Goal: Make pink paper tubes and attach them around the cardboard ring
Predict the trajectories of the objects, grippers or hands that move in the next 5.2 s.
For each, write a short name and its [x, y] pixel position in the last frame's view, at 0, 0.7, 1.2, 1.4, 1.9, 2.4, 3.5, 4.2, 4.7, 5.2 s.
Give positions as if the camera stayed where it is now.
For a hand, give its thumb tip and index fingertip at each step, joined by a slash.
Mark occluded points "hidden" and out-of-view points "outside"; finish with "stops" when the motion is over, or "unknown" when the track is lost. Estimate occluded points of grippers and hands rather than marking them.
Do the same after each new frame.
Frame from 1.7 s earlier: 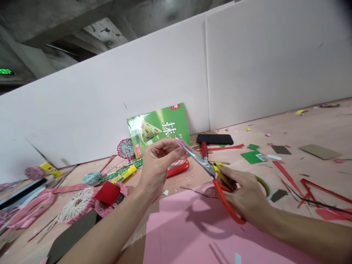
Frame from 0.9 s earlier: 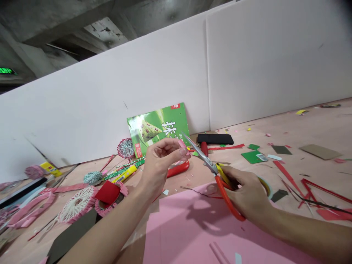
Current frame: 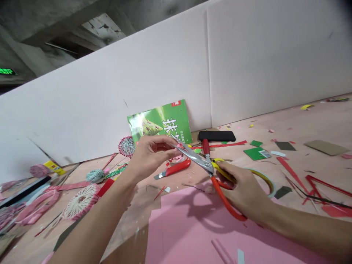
red and yellow handled scissors: [212, 169] [212, 169] [212, 170] [213, 172] [218, 164] [217, 163] [218, 159] [206, 202] [206, 204] [207, 198]
pink paper tube: [179, 146] [179, 147] [177, 145] [177, 146] [173, 145] [177, 146] [219, 234] stops
left hand: [184, 152]/[181, 149] [183, 151]/[183, 149] [184, 152]/[184, 151] [184, 152]/[183, 152] [181, 146]/[179, 145] [185, 150]/[184, 149] [186, 150]/[182, 150] [162, 206]/[156, 197] [164, 213]/[159, 201] [164, 206]/[157, 197]
right hand: [205, 182]/[221, 181] [207, 180]/[221, 181] [205, 182]/[222, 185] [206, 183]/[225, 190] [208, 179]/[218, 177] [213, 177]/[215, 171] [209, 173]/[217, 170] [210, 208]/[219, 203] [208, 206]/[219, 202] [218, 201]/[225, 203]

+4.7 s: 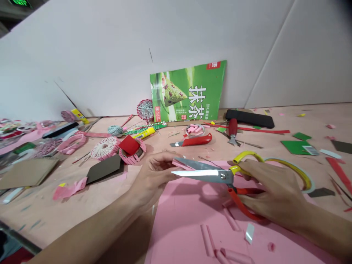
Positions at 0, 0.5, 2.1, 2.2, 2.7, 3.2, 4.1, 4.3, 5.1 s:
red and yellow handled scissors: [226, 177] [226, 171] [224, 170] [225, 170] [223, 172] [222, 173] [227, 170] [226, 170] [223, 171]
pink paper tube: [183, 165] [180, 160] [174, 156] [174, 156] [180, 162] [179, 160] [179, 159] [178, 159] [182, 157]
left hand: [188, 173]/[183, 161] [187, 167]/[179, 158] [185, 160]/[181, 157] [184, 159]/[179, 155] [188, 165]/[188, 159] [187, 164]/[186, 161] [188, 162]/[184, 165] [188, 162]/[184, 162] [186, 163]/[181, 159]
right hand: [228, 179]/[241, 178] [238, 177]/[247, 180] [232, 178]/[247, 185] [231, 180]/[245, 183] [231, 178]/[248, 183] [231, 179]/[252, 187] [234, 177]/[256, 190] unknown

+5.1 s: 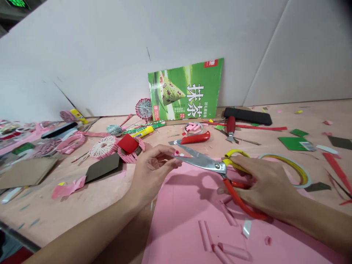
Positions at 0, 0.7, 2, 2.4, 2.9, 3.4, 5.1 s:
red and yellow handled scissors: [221, 168] [220, 170] [220, 170] [222, 168] [247, 141] [243, 137] [221, 172]
pink paper tube: [179, 154] [182, 158] [183, 158] [180, 156] [190, 186] [204, 223] [204, 223]
left hand: [183, 159]/[178, 155] [184, 163]/[183, 160] [184, 162]/[185, 161] [186, 159]/[183, 160] [206, 199]/[211, 197] [199, 129]/[200, 132] [180, 166]/[180, 160]
right hand: [221, 179]/[243, 178] [221, 182]/[244, 182] [221, 180]/[246, 183] [225, 176]/[253, 187] [231, 157]/[237, 150] [231, 152]/[236, 148] [228, 175]/[247, 184]

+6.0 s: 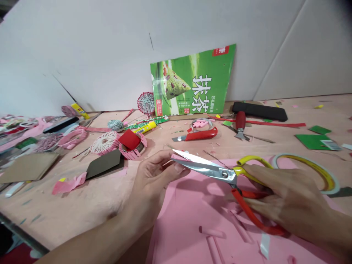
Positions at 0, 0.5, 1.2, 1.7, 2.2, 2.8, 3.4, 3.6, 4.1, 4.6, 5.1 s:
red and yellow handled scissors: [229, 176] [228, 175] [228, 172] [226, 174] [226, 174] [222, 168] [222, 169] [225, 166] [234, 158] stops
pink paper tube: [182, 158] [182, 158] [166, 160] [166, 174] [164, 174] [159, 163] [165, 164] [168, 165] [172, 165] [172, 168] [179, 161]
left hand: [185, 164]/[186, 158] [185, 163]/[185, 158] [171, 162]/[172, 161] [179, 158]/[179, 169] [179, 157]/[176, 166] [178, 158]/[177, 170] [165, 150]/[163, 162] [164, 143]/[166, 154] [185, 167]/[190, 160] [194, 170]/[188, 169] [191, 162]/[183, 161]
right hand: [240, 179]/[263, 194] [238, 183]/[256, 191] [244, 180]/[257, 185] [235, 183]/[251, 181] [238, 180]/[251, 183] [240, 174]/[239, 165] [234, 177]/[238, 163] [238, 176]/[244, 165] [234, 171]/[254, 168] [240, 165]/[253, 168] [239, 165]/[254, 167]

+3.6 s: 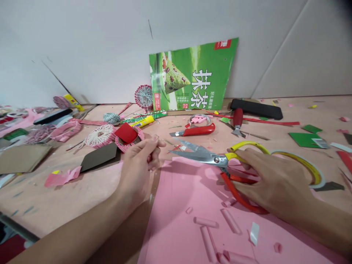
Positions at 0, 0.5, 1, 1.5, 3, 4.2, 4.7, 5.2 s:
red and yellow handled scissors: [221, 161] [229, 152] [230, 152] [230, 150] [226, 167] [222, 169] [237, 152] [279, 128]
pink paper tube: [164, 158] [169, 159] [168, 161] [176, 154] [180, 156] [177, 153] [181, 160] [204, 220]
left hand: [161, 137]/[163, 147] [181, 161]/[186, 154] [191, 164]/[184, 163] [187, 155]/[180, 155] [186, 165]/[182, 154] [186, 160]/[181, 152] [187, 162]/[182, 159] [217, 189]/[213, 177]
right hand: [233, 170]/[238, 160] [229, 165]/[248, 163] [235, 160]/[247, 163] [234, 159]/[248, 161] [229, 176]/[251, 176] [236, 176]/[254, 183] [229, 162]/[261, 172] [255, 141]/[251, 134]

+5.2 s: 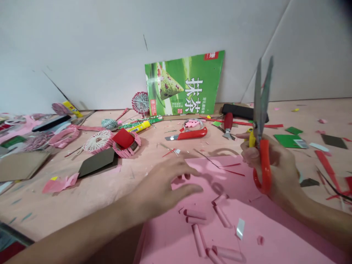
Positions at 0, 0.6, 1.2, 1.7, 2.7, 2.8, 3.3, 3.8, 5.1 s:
red and yellow handled scissors: [259, 132] [246, 131] [218, 159] [214, 170] [214, 172] [214, 172] [213, 173] hidden [215, 168]
pink paper tube: hidden hidden [173, 152] [170, 158] [172, 162] [171, 160] [165, 157] [170, 159] [168, 152]
left hand: [205, 188]/[203, 178] [199, 123]/[200, 124] [179, 155]/[176, 153] [173, 167]/[168, 156] [174, 166]/[170, 160] [174, 166]/[170, 159] [172, 163]/[172, 159] [176, 160]/[172, 159] [171, 156]/[171, 148]
right hand: [239, 144]/[237, 137] [231, 146]/[235, 146] [222, 169]/[240, 172] [219, 175]/[235, 178] [217, 177]/[238, 181] [218, 177]/[240, 183] [225, 174]/[241, 186] unknown

